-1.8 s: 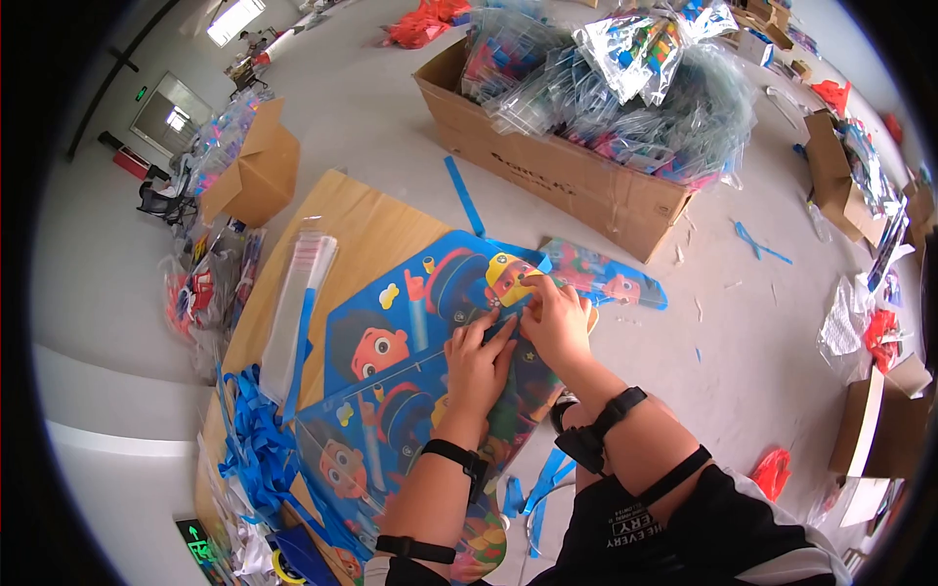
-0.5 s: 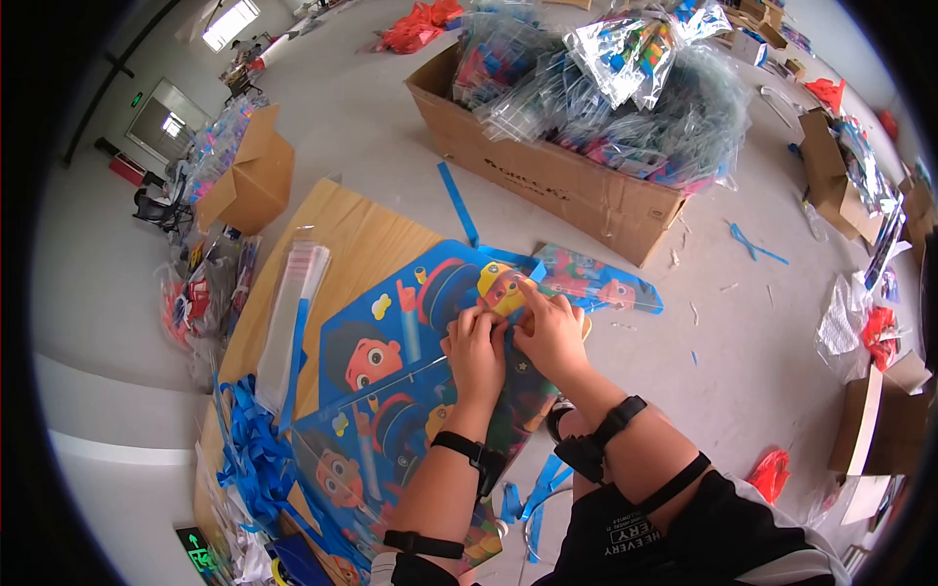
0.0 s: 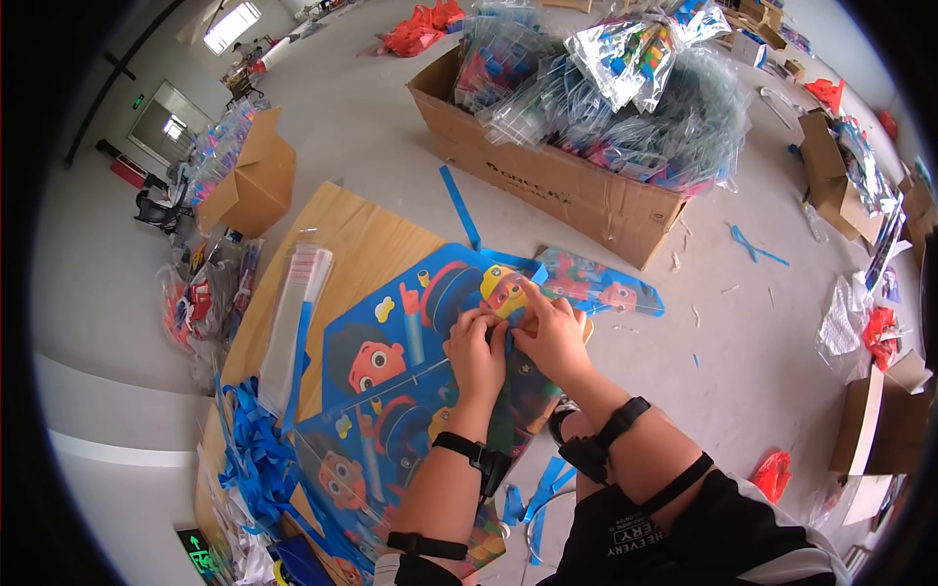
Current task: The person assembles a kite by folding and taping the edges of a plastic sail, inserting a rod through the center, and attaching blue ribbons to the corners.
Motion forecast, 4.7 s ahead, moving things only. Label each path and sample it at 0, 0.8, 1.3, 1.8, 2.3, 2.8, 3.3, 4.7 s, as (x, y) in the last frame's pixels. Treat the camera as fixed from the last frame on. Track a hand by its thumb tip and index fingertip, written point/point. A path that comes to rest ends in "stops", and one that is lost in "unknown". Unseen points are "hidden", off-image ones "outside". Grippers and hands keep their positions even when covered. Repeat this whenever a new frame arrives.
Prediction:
blue cartoon-printed kite sail: (431, 437) (430, 437) (429, 438) (428, 434) (429, 432) (431, 421) (421, 441) (400, 470)
left hand: (501, 324)/(497, 324) (500, 322)/(496, 322) (496, 318)/(495, 320) (492, 334)/(498, 319) (499, 360)/(514, 329) (445, 352)/(449, 329) (435, 412)/(403, 384) outside
right hand: (519, 334)/(527, 281) (523, 332)/(522, 288) (523, 335)/(522, 287) (522, 321)/(525, 281) (539, 308)/(536, 282) (531, 316)/(534, 292) (515, 350)/(501, 341) (570, 460)/(558, 453)

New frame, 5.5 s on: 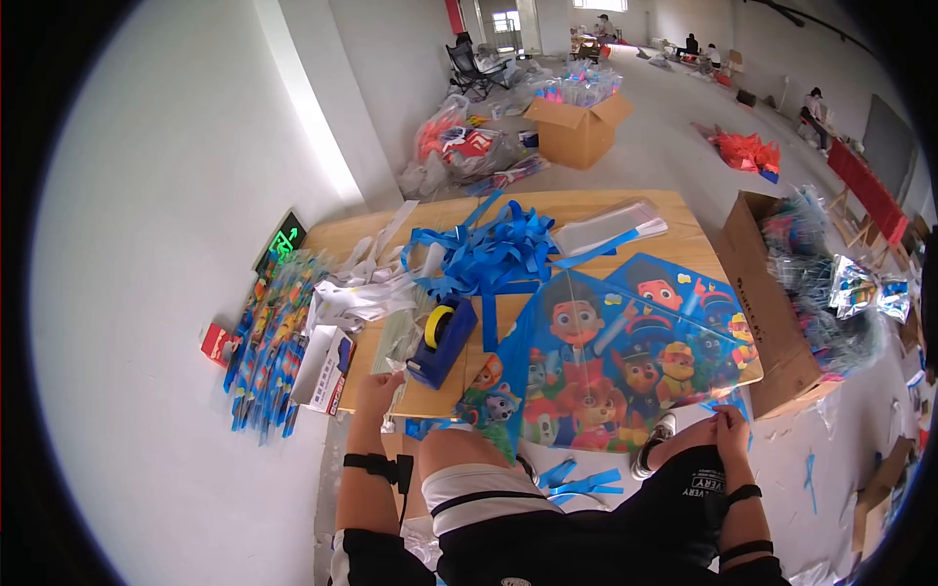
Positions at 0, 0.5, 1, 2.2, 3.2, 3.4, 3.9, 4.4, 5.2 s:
piece of clear tape: (400, 372) (397, 378) (648, 399) (709, 351) (681, 328) stops
left hand: (402, 372)/(402, 382) (408, 386)/(406, 386) (625, 421)/(641, 423) (701, 361)/(699, 367) (677, 331)/(672, 340) stops
right hand: (722, 414)/(715, 410) (723, 417)/(718, 411) (659, 401)/(643, 401) (718, 343)/(721, 340) (689, 318)/(692, 317) stops

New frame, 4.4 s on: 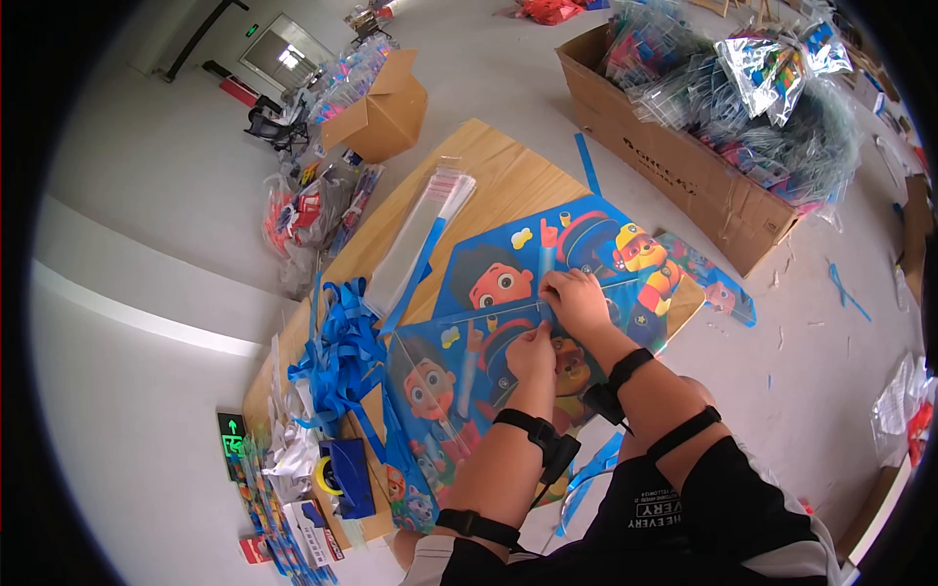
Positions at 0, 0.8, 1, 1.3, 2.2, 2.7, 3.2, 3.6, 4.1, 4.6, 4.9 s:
piece of clear tape: (547, 314) (546, 314) (545, 307) (553, 291) hidden hidden hidden hidden hidden hidden hidden
piece of clear tape: hidden hidden hidden hidden hidden hidden hidden hidden (331, 518) (352, 524) (352, 552)
left hand: (543, 319)/(548, 333) (544, 322)/(547, 332) (543, 323)/(543, 337) (539, 326)/(531, 324) (480, 344)/(475, 314) (342, 533)/(333, 526) (332, 523)/(329, 515) (324, 492)/(346, 499) (320, 516)/(334, 518) (357, 525)/(355, 528) (328, 560)/(356, 547)
right hand: (546, 295)/(549, 292) (546, 298)/(550, 296) (544, 297)/(548, 279) (557, 277)/(554, 261) (595, 522)/(549, 526) unknown

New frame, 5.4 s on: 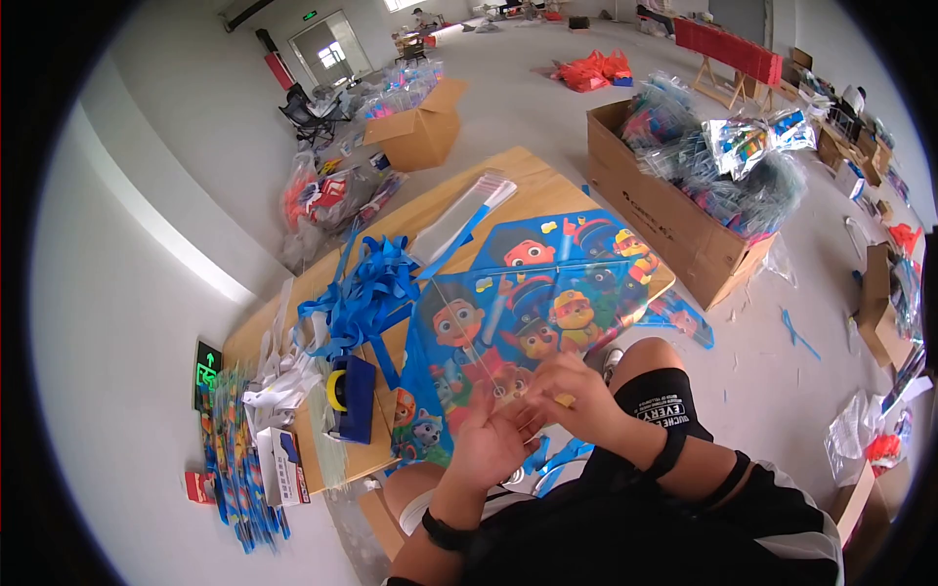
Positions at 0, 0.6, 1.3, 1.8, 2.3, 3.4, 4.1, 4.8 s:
piece of clear tape: (525, 404) (555, 371) (529, 296) (551, 266) (549, 267) (555, 273) (555, 276) (559, 265)
left hand: (485, 389)/(535, 394) (559, 370)/(551, 366) (518, 285)/(523, 290) (544, 254)/(543, 257) (545, 251)/(548, 258) (553, 266)/(546, 266) (555, 267)/(547, 266) (555, 285)/(559, 268)
right hand: (534, 394)/(533, 386) (557, 386)/(557, 376) (538, 331)/(535, 309) (557, 282)/(562, 279) (552, 278)/(553, 284) (562, 271)/(553, 282) (561, 278)/(552, 290) (595, 262)/(588, 269)

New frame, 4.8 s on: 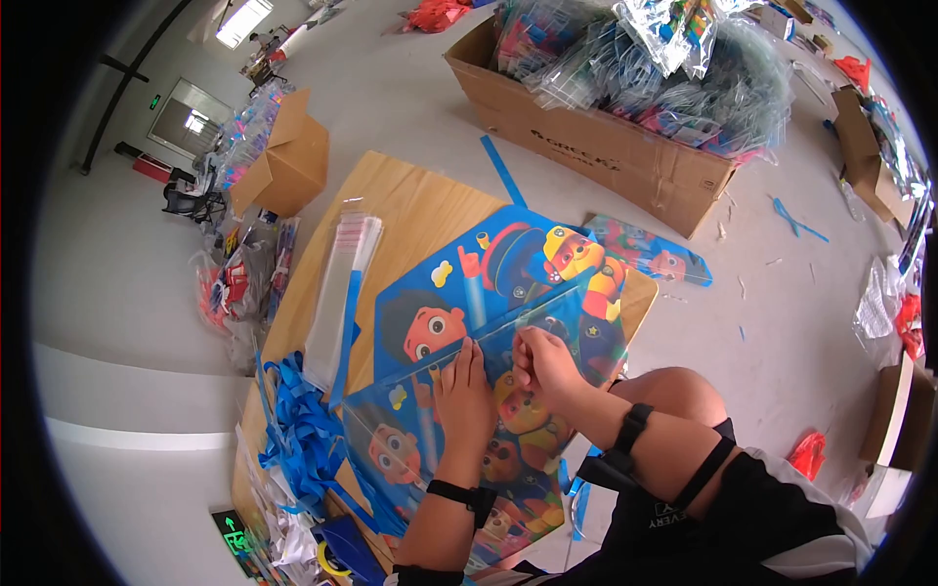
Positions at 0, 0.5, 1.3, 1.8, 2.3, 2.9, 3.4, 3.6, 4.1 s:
blue cartoon-printed kite sail: (462, 425) (462, 425) (462, 425) (464, 432) (456, 468) (465, 521) (506, 505) (429, 459) (503, 415)
left hand: (481, 376)/(477, 348) (501, 386)/(485, 351) outside/(418, 584) outside/(431, 576) outside outside outside/(393, 585) (403, 575)/(438, 549) outside/(360, 572)
right hand: (524, 330)/(517, 344) (503, 348)/(498, 365) (444, 514)/(419, 484) unknown

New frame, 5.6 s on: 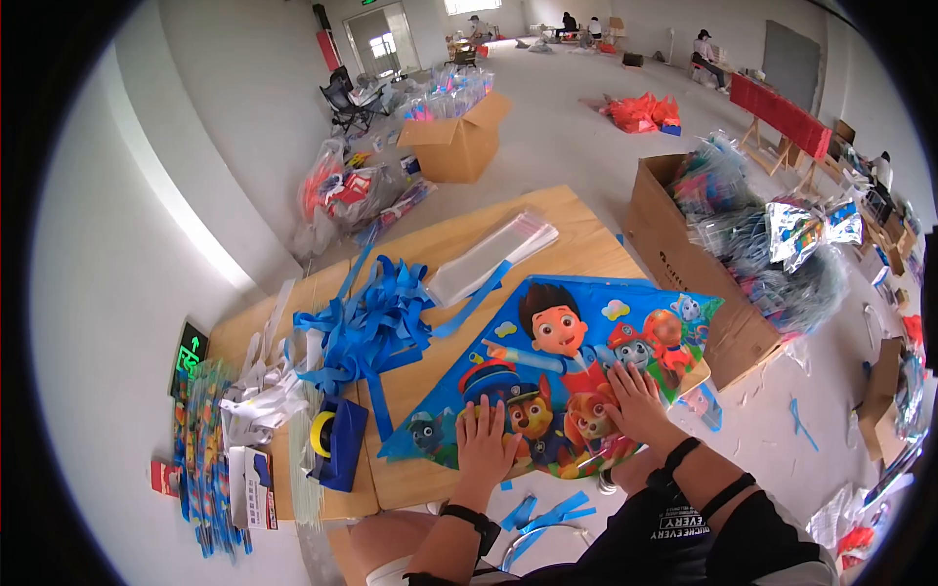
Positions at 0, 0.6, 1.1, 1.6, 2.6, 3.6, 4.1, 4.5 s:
blue cartoon-printed kite sail: (572, 374) (564, 376) (568, 373) (568, 371) (551, 392) (569, 373) stops
left hand: (517, 435)/(501, 404) (511, 439)/(497, 413) (517, 439)/(501, 411) (475, 440)/(448, 417) (405, 456)/(380, 441) (423, 343)/(412, 349) (401, 343)/(396, 344) (389, 359)/(387, 366)
right hand: (607, 409)/(613, 371) (609, 406)/(613, 368) (617, 403)/(617, 366) (617, 401)/(617, 363) (672, 438)/(665, 433) (668, 439)/(658, 449) (665, 439)/(655, 450) (664, 446)/(655, 458)

